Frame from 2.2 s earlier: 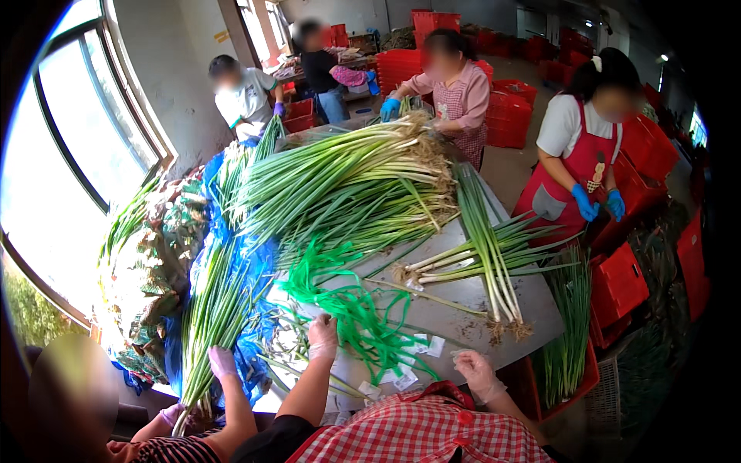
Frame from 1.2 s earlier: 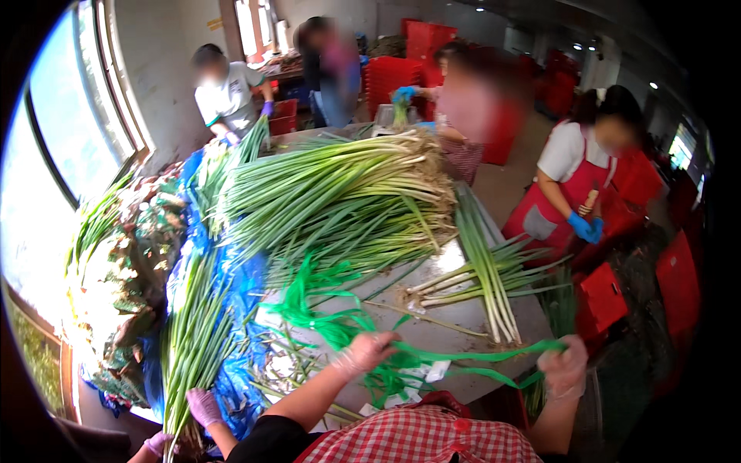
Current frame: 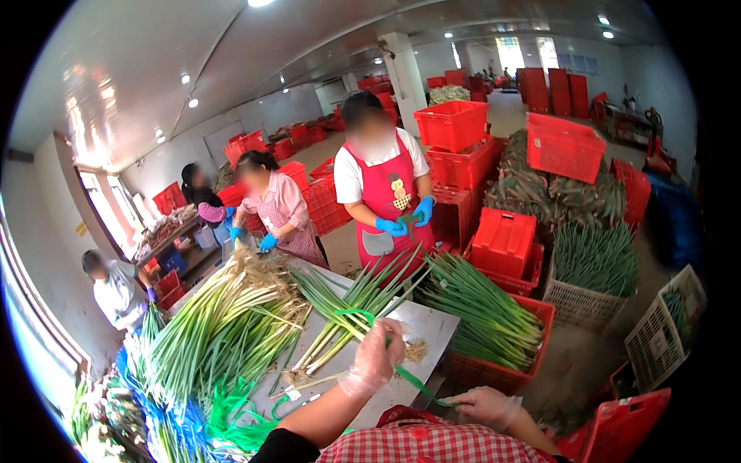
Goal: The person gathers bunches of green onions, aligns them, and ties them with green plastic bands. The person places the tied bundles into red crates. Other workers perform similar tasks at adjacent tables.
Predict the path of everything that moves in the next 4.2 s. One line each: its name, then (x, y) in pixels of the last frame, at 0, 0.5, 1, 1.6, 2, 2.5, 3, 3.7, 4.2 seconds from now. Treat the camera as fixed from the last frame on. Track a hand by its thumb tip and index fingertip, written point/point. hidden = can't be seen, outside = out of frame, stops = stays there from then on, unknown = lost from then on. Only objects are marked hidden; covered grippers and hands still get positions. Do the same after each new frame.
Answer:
green mesh sleeve with white tag: (408, 376) (421, 380) (412, 377) (406, 367) (399, 361) (387, 370) (370, 362) (386, 380) (367, 390)
left hand: (383, 327)/(401, 335) (425, 384)/(429, 396) (403, 376)/(410, 374) (396, 370)/(396, 366) (384, 358)/(387, 358) (353, 339)/(353, 342) (354, 344)/(353, 347) (351, 353)/(356, 351) (317, 392)/(324, 396)
right hand: (458, 410)/(446, 401) (420, 380)/(421, 381) (429, 369)/(425, 369) (415, 342)/(414, 344) (410, 346)/(415, 349) (411, 347)/(413, 349) (378, 361)/(378, 345) (411, 353)/(417, 363) (407, 388)/(402, 378)

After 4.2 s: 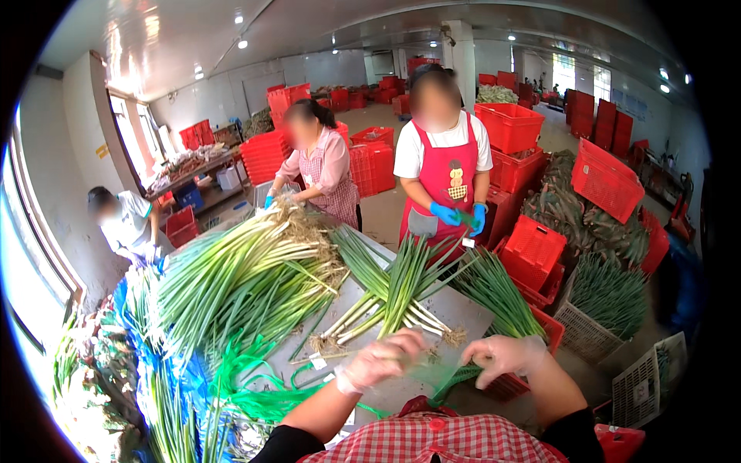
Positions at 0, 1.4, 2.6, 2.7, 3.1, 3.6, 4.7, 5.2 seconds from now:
green mesh sleeve with white tag: (446, 373) (448, 347) (455, 365) (460, 370) (448, 389) (461, 390) (466, 378) (488, 385)
left hand: (405, 373)/(404, 377) (397, 348)/(400, 351) (392, 335)/(402, 344) (409, 375)/(430, 377) (413, 365)/(420, 366) (434, 401)/(429, 391) (466, 422)/(469, 399) (478, 421)/(476, 415)
right hand: (477, 374)/(471, 363) (502, 294)/(491, 301) (525, 351)/(484, 324) (511, 355)/(496, 308) (483, 415)/(470, 391) (489, 375)/(487, 381) (468, 344)/(456, 350) (479, 337)/(492, 316)

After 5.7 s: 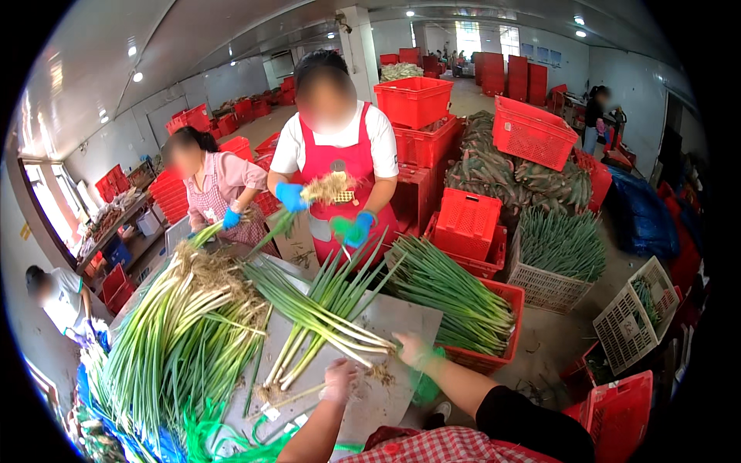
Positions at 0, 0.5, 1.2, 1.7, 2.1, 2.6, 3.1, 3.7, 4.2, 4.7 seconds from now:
green mesh sleeve with white tag: (425, 373) (418, 378) (425, 406) (441, 422) (436, 395) (346, 380) (351, 375) (337, 416) (362, 390) (422, 415)
bunch of green onions: (318, 318) (316, 312) (312, 324) (324, 346) (326, 334) (329, 367) (349, 367) (325, 405) (304, 361) (418, 368)
left hand: (354, 362)/(354, 364) (354, 338)/(357, 341) (332, 336)/(335, 329) (350, 348)/(357, 353) (438, 430)/(425, 406) (311, 335)/(312, 337) (244, 355)/(245, 360) (273, 382)/(295, 363) (278, 380)/(270, 332) (428, 414)/(420, 383)
right hand: (400, 352)/(396, 333) (377, 368)/(368, 348) (374, 391)/(373, 375) (382, 397)/(380, 381) (385, 362)/(379, 351) (385, 418)/(374, 413) (461, 417)/(463, 408) (467, 457)/(471, 456) (515, 415)/(513, 399) (458, 407)/(469, 407)

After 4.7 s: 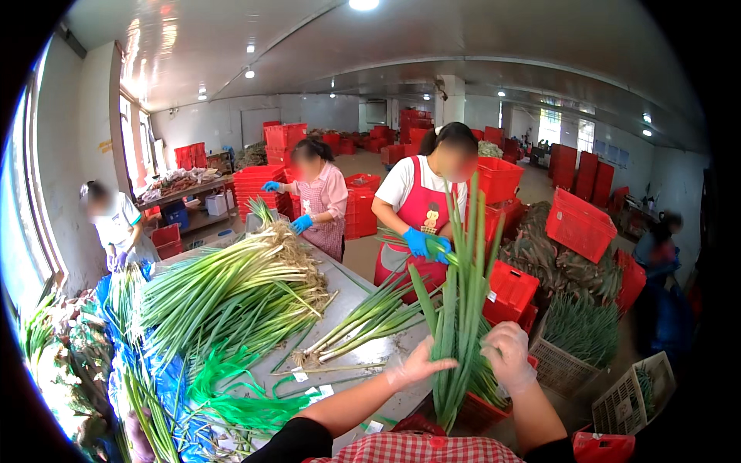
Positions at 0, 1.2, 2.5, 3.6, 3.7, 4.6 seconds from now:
green mesh sleeve with white tag: (454, 359) (463, 380) (512, 363) (540, 350) (544, 344) hidden
bunch of green onions: (460, 324) (481, 349) (520, 347) (553, 344) (555, 338) hidden
left hand: (456, 363)/(456, 339) (427, 407)/(429, 398) (497, 370)/(505, 369) (535, 357)/(538, 351) (536, 359)/(543, 347) (344, 421)/(338, 421)
right hand: (481, 351)/(488, 350) (496, 365)/(499, 364) (536, 350)/(533, 349) (533, 355)/(544, 329) (538, 346)/(548, 324) (450, 284)/(455, 266)

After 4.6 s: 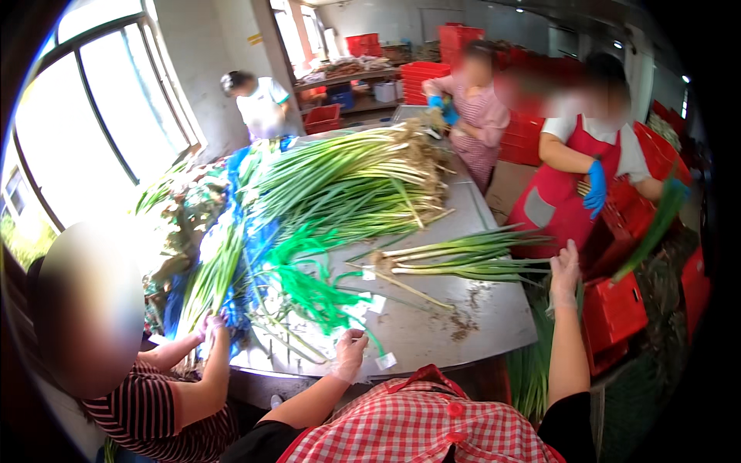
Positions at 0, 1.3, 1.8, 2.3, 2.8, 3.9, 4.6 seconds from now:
green mesh sleeve with white tag: (361, 330) (392, 291) (438, 316) (407, 337) (428, 342) (444, 352) (482, 403)
left hand: (363, 338)/(360, 335) (330, 303)/(334, 280) (352, 356)/(370, 349) (397, 304)/(416, 309) (406, 318)/(411, 335) (428, 343)/(422, 345) (469, 410)/(482, 394)
right hand: (552, 261)/(568, 243) (426, 293)/(423, 286) (480, 328)/(472, 324) (421, 360)/(421, 355) (438, 370)/(434, 358) (453, 345)/(450, 341) (483, 401)/(478, 403)

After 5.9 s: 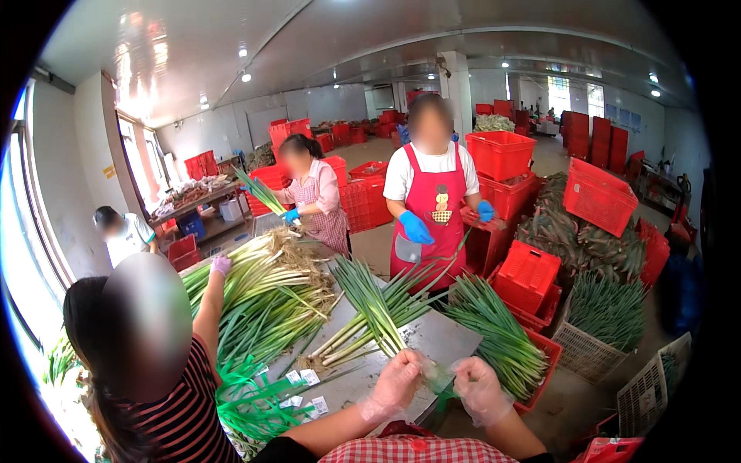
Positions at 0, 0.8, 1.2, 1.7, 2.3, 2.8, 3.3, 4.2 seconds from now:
green mesh sleeve with white tag: (440, 380) (441, 386) (455, 391) (434, 374) (438, 377) (425, 383) (415, 362) (447, 369)
left hand: (416, 367)/(419, 366) (415, 364)/(413, 373) (438, 393)/(439, 389) (414, 379)/(423, 373) (401, 405)/(412, 402) (371, 345)/(381, 351) (377, 327)/(385, 322) (389, 360)/(408, 371)
right hand: (453, 385)/(455, 372) (464, 401)/(464, 393) (484, 371)/(478, 378) (464, 377)/(455, 370) (471, 325)/(457, 334) (461, 378)/(450, 371) (459, 383)/(438, 367) (511, 362)/(481, 329)

